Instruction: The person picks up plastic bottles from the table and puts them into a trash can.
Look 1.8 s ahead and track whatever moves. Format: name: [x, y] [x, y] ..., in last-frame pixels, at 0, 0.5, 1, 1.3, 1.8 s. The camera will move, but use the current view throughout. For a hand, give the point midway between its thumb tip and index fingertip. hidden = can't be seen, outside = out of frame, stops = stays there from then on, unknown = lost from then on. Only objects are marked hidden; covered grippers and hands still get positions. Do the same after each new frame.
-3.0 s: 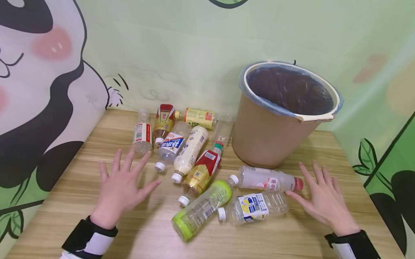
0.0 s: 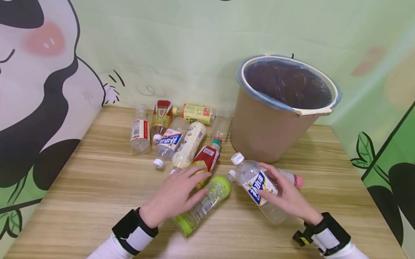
clear bottle with blue and yellow label: [262, 189] [265, 161] [279, 102] [291, 74] [286, 72]
left hand: [208, 178] [208, 165] stops
right hand: [252, 174] [254, 148] [273, 92] [285, 68] [285, 66]

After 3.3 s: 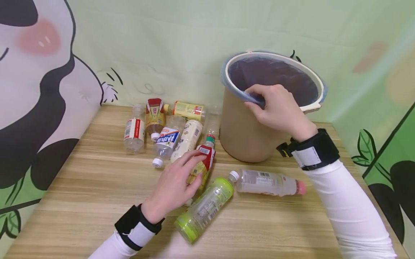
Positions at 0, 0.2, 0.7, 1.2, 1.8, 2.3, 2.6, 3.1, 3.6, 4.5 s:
bottle with lime green label: [206, 208] [206, 208] [206, 208] [209, 206] [210, 203] [212, 194] [211, 178] [208, 162] [215, 160] [227, 165]
left hand: [202, 163] [203, 167] [211, 188] [216, 205] [213, 205] [214, 196] [209, 183] [204, 165] [209, 162] [210, 165]
right hand: [240, 103] [243, 103] [249, 156] [248, 173] [245, 173] [249, 167] [247, 165] [233, 159] [227, 155] [226, 157]

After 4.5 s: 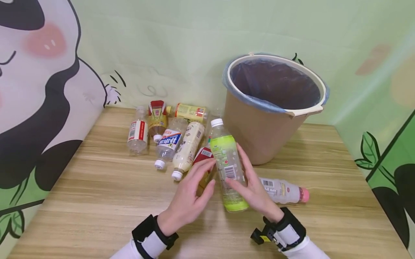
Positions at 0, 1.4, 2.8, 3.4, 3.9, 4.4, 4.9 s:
bottle with lime green label: [228, 167] [271, 82] hidden hidden hidden hidden hidden
left hand: [212, 167] [202, 157] [202, 160] [200, 159] [207, 167] [213, 174] [222, 181]
right hand: [228, 159] [270, 81] [271, 64] [260, 97] [241, 145] [242, 163] [250, 171]

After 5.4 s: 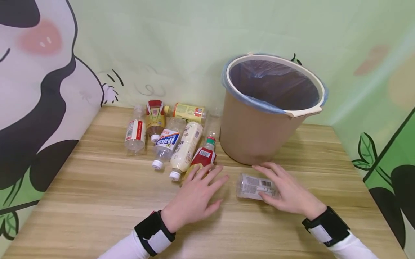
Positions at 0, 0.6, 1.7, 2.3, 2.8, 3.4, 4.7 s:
frosted bottle with pink cap: [266, 189] [268, 190] [267, 193] [264, 186] [260, 175] [258, 139] [288, 71]
left hand: [222, 183] [223, 184] [222, 186] [219, 179] [217, 165] [223, 149] [246, 107]
right hand: [250, 176] [248, 182] [250, 185] [249, 176] [246, 158] [249, 122] [282, 63]

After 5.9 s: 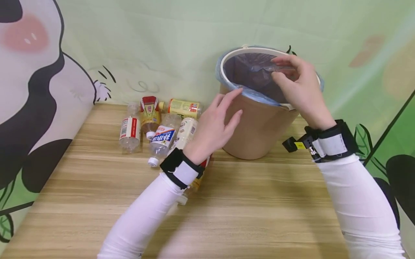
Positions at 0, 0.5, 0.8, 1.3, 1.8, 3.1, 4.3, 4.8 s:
left hand: [237, 103] [214, 125] [203, 138] [184, 147] [174, 147] [138, 111] [128, 124] [138, 119]
right hand: [265, 71] [247, 114] [227, 134] [217, 144] [211, 149] [188, 139] [196, 140] [206, 138]

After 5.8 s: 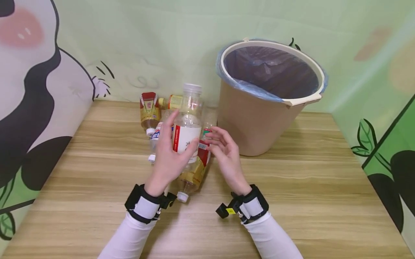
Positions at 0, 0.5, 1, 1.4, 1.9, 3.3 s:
clear bottle with red and white label: [187, 132] [196, 140] [199, 139] [205, 139] [202, 139] [258, 46]
left hand: [187, 126] [193, 129] [189, 128] [192, 130] [187, 129] [208, 105]
right hand: [208, 136] [206, 135] [205, 133] [206, 133] [205, 135] [255, 46]

